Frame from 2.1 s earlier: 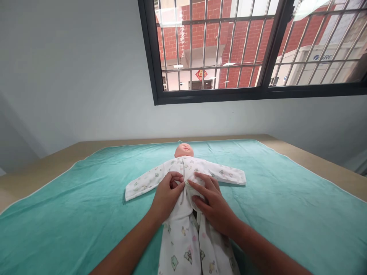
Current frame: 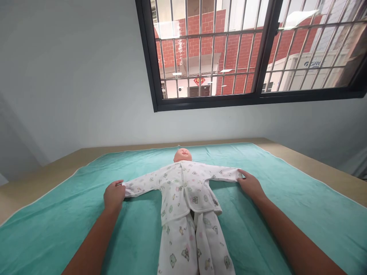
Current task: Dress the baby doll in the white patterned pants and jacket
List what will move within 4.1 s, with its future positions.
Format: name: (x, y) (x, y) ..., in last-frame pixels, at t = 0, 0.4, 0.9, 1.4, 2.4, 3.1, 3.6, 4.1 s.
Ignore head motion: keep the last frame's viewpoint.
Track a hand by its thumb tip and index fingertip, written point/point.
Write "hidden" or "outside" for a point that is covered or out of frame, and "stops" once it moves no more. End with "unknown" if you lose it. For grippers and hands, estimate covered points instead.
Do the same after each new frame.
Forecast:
right hand: (240, 179)/(238, 170) (236, 176)/(234, 173) (206, 206)/(215, 210) (199, 213)/(208, 216) (200, 204)/(198, 208) (196, 216)/(191, 218) (202, 204)/(196, 206) (198, 255)/(207, 260)

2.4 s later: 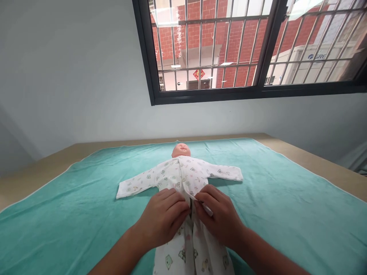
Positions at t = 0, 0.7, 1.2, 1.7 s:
left hand: (186, 211)/(189, 212) (178, 198)/(184, 195) (174, 189)/(175, 194) (179, 222)/(169, 235)
right hand: (199, 202)/(196, 207) (195, 215)/(190, 217) (201, 202)/(194, 204) (196, 257)/(206, 262)

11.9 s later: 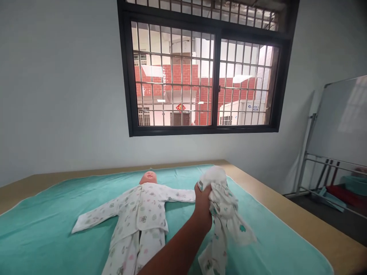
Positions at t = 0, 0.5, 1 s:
crumpled bundle of white clothes: (222, 214) (219, 224) (219, 224)
left hand: (214, 186)/(206, 182) (204, 208)/(199, 194) (134, 189)/(138, 187)

